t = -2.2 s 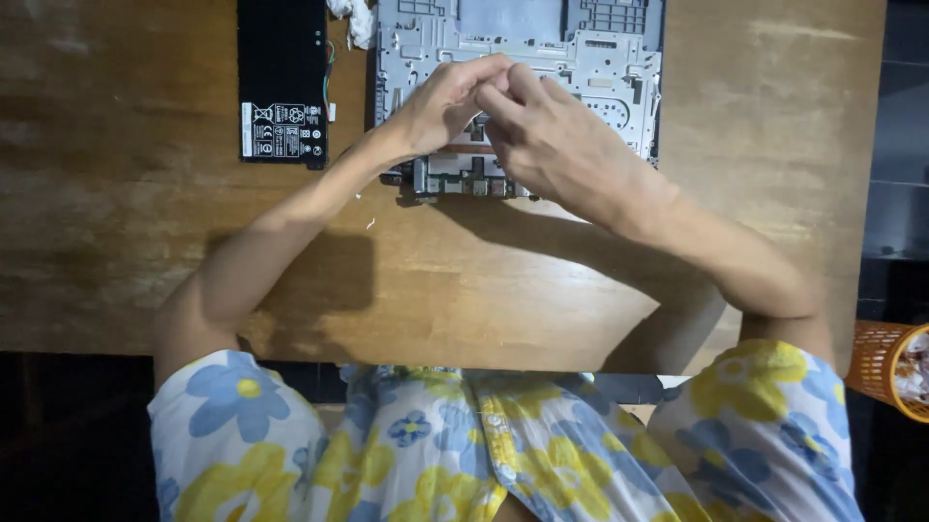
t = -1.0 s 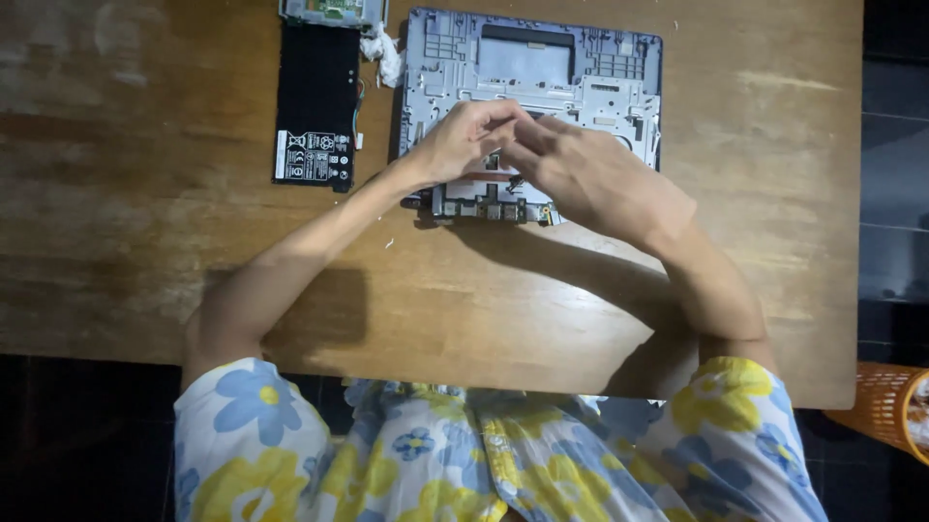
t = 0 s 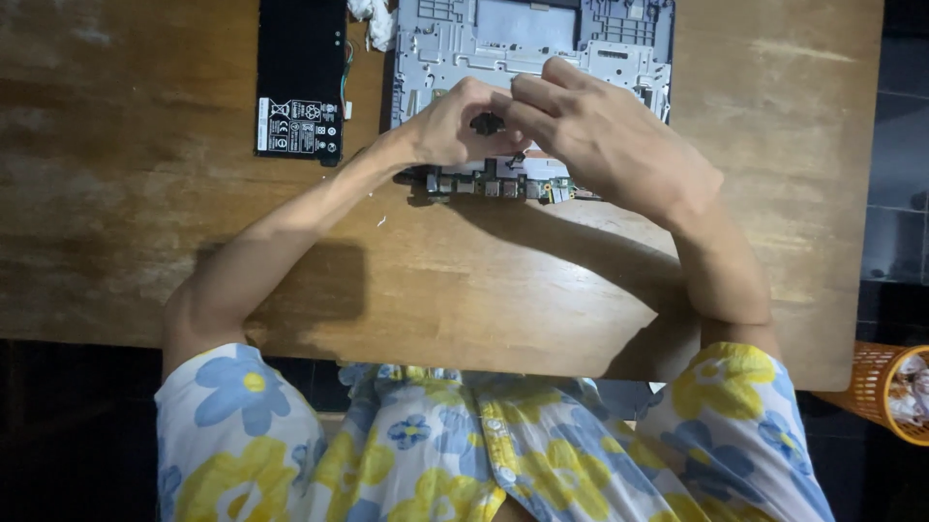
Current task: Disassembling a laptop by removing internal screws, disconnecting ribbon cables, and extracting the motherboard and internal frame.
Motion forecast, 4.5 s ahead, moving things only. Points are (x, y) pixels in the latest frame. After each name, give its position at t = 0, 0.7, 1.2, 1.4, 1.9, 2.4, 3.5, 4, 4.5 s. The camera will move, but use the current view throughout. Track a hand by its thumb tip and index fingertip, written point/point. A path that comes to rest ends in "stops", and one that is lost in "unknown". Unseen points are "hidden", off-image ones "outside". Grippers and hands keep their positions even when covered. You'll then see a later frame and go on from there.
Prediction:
red-handled screwdriver: (520, 152) (527, 142) (531, 132) (530, 142) (535, 134) (531, 141) (529, 147) (530, 138) (530, 149)
left hand: (520, 146)/(529, 145) (530, 149)/(541, 137) (522, 157)/(541, 140) (514, 153)/(546, 145) (528, 166)/(546, 152) (527, 155)/(536, 144) (535, 155)/(536, 143) stops
right hand: (530, 137)/(504, 111) (544, 129)/(524, 104) (534, 147)/(533, 114) (553, 136)/(516, 107) (539, 147)/(545, 124) (560, 141)/(549, 128) (557, 139)/(545, 131) (532, 152)/(539, 129) (554, 143)/(539, 123)

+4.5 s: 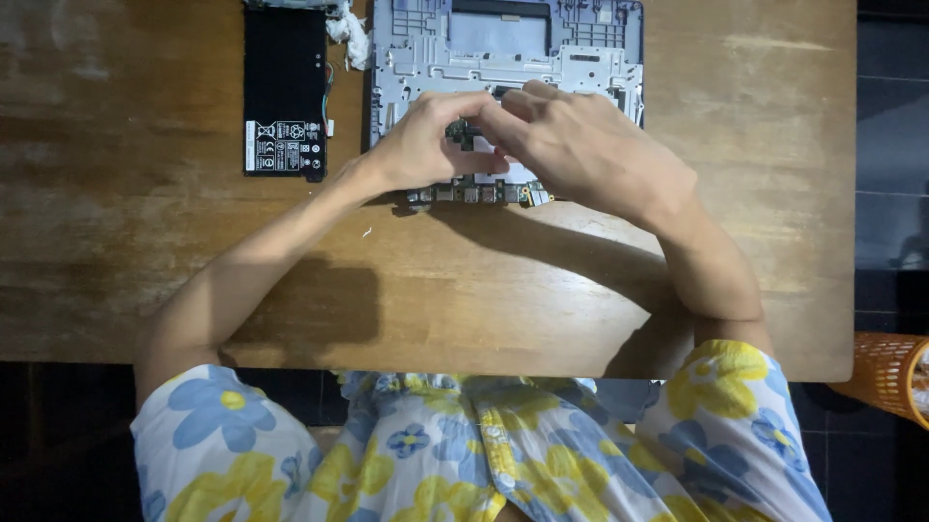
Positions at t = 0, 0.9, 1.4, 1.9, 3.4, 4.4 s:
red-handled screwdriver: (499, 151) (501, 139) (502, 150) (507, 146) (464, 107) (551, 111)
left hand: (508, 164)/(501, 144) (513, 167)/(512, 145) (502, 167)/(524, 146) (510, 167)/(516, 152) (457, 117)/(470, 98) (471, 188)/(461, 120)
right hand: (522, 144)/(505, 126) (508, 147)/(508, 127) (536, 142)/(501, 134) (514, 152)/(502, 131) (473, 98)/(491, 95) (561, 87)/(572, 91)

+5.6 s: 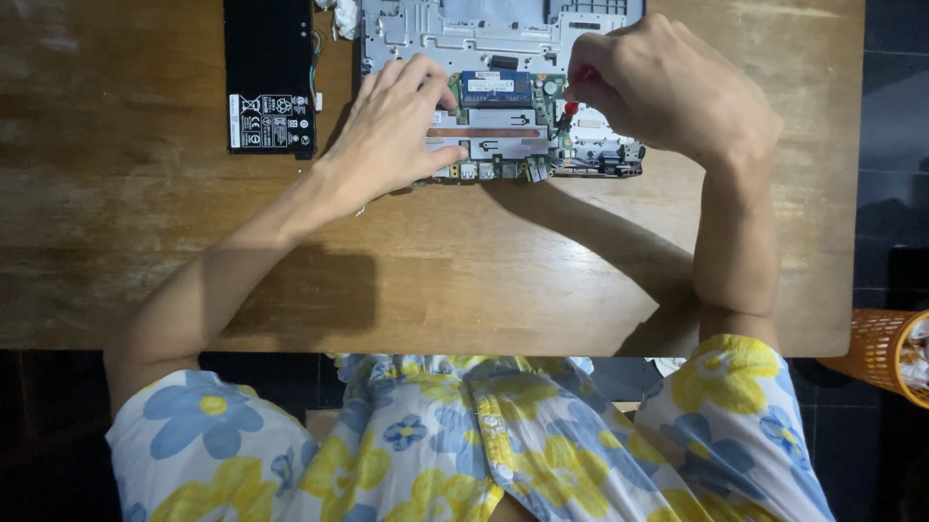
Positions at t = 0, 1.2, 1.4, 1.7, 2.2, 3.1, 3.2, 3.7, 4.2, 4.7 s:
left hand: (460, 155)/(448, 109) (461, 154)/(449, 108) (461, 155)/(449, 108) (462, 154)/(449, 109) (462, 154)/(449, 109) (460, 155)/(449, 113) (460, 155)/(449, 112) (448, 140)/(452, 109) (462, 162)/(454, 109) (460, 161)/(455, 108)
right hand: (570, 80)/(591, 83) (578, 75)/(586, 87) (576, 76)/(583, 86) (577, 73)/(591, 85) (572, 81)/(575, 89) (590, 112)/(599, 86) (587, 113)/(607, 88) (587, 118)/(593, 92) (578, 118)/(579, 106) (584, 95)/(602, 89)

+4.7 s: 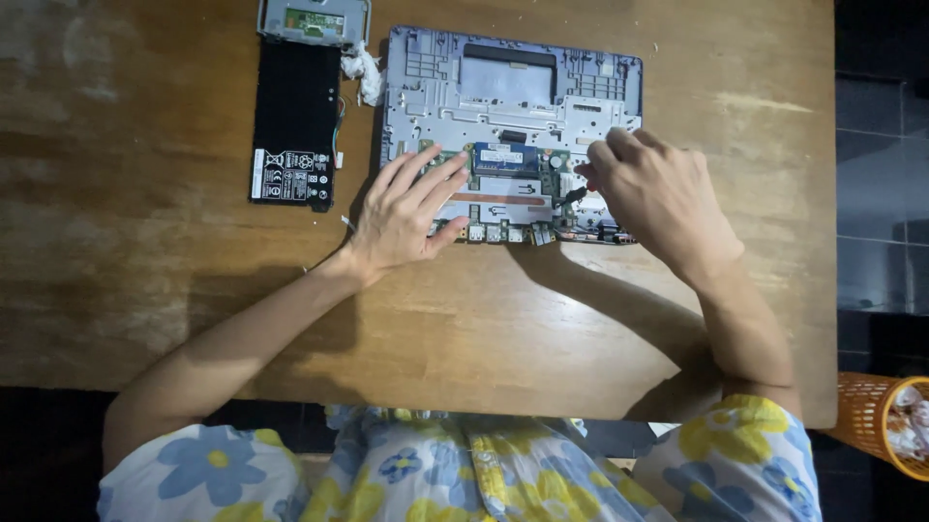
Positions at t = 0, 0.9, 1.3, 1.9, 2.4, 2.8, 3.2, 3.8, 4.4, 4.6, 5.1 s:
red-handled screwdriver: (586, 188) (587, 180) (580, 188) (580, 188) (577, 191) (594, 187) (573, 195) (576, 195) (602, 176) (581, 195) (575, 196)
right hand: (587, 171)/(603, 167) (584, 176)/(582, 176) (580, 174)/(582, 143) (618, 178)/(576, 186) (604, 192)/(584, 174) (594, 177)/(611, 164) (611, 197)/(584, 187) (610, 196)/(591, 187) (614, 193)/(595, 185) (587, 197)/(586, 180) (595, 195)/(587, 189)

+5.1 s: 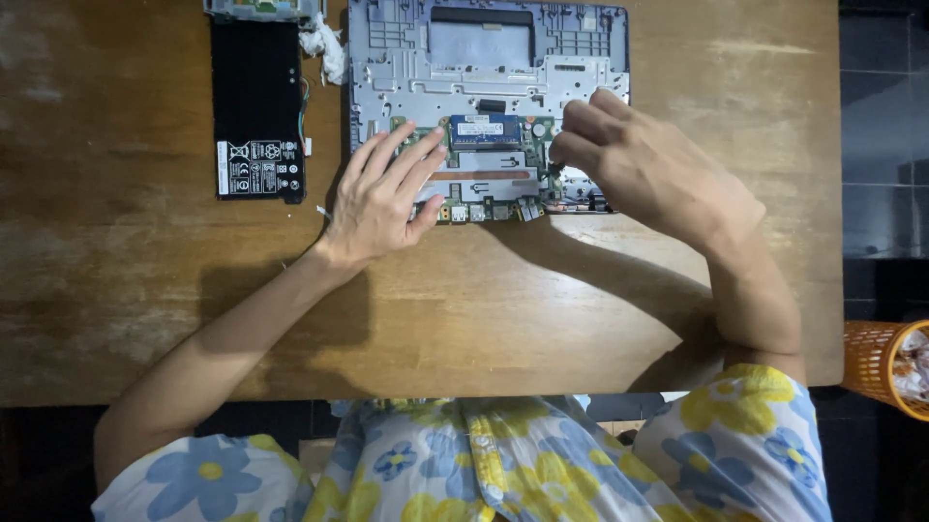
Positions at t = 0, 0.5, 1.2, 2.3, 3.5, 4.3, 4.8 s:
red-handled screwdriver: (560, 167) (581, 144) (569, 163) (562, 139) (630, 79) (598, 105) (635, 33)
green laptop motherboard: (470, 171) (470, 171) (470, 171) (470, 171) (469, 170) (470, 177) (484, 35)
left hand: (443, 195)/(443, 148) (444, 195)/(444, 148) (444, 195)/(443, 149) (500, 158)/(509, 135) (486, 197)/(461, 102) (484, 144)/(474, 119) (444, 64)/(447, 47)
right hand: (581, 164)/(572, 158) (595, 160)/(562, 158) (577, 170)/(570, 150) (587, 126)/(571, 128) (626, 89)/(613, 102) (560, 153)/(589, 140) (587, 71)/(603, 73)

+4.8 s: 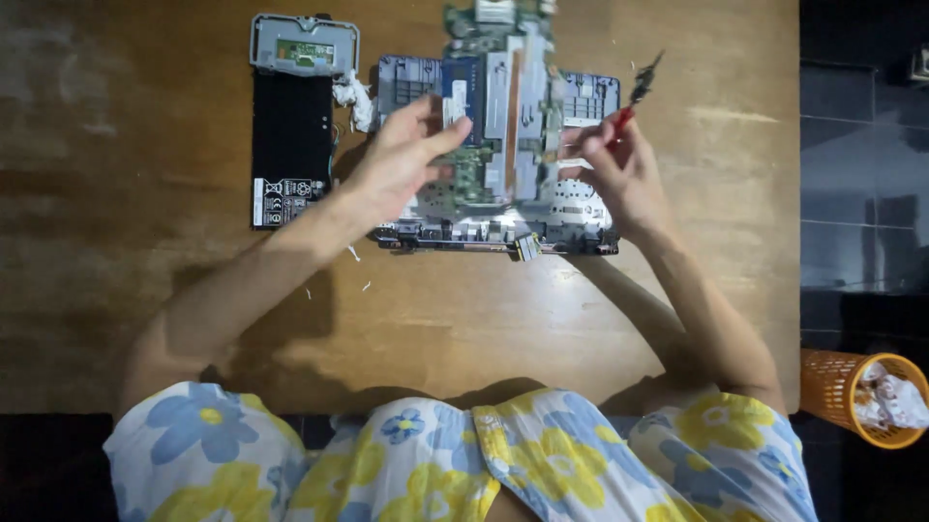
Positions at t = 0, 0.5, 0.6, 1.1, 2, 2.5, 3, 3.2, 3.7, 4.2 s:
red-handled screwdriver: (624, 115) (568, 106) (552, 105) (522, 109) (522, 165) stops
green laptop motherboard: (501, 110) (491, 164) (497, 175) (478, 166) stops
blue RAM stick: (460, 100) (460, 100) (460, 100) (460, 100) (460, 100) (460, 100) (485, 202) (486, 200) (496, 222) hidden
left hand: (465, 130)/(467, 113) (441, 239)/(451, 228) (421, 203)/(430, 199) (433, 185)/(443, 170) (451, 204)/(458, 119) (444, 200)/(462, 115) (473, 218)/(474, 198) (472, 207)/(476, 193) (480, 212)/(489, 214) (322, 101)/(322, 104)
right hand: (584, 141)/(597, 142) (546, 156)/(571, 139) (541, 158)/(564, 140) (515, 149)/(524, 123) (510, 204)/(518, 165) (519, 200)/(524, 169) (519, 202)/(523, 166) (519, 201)/(526, 167) stops

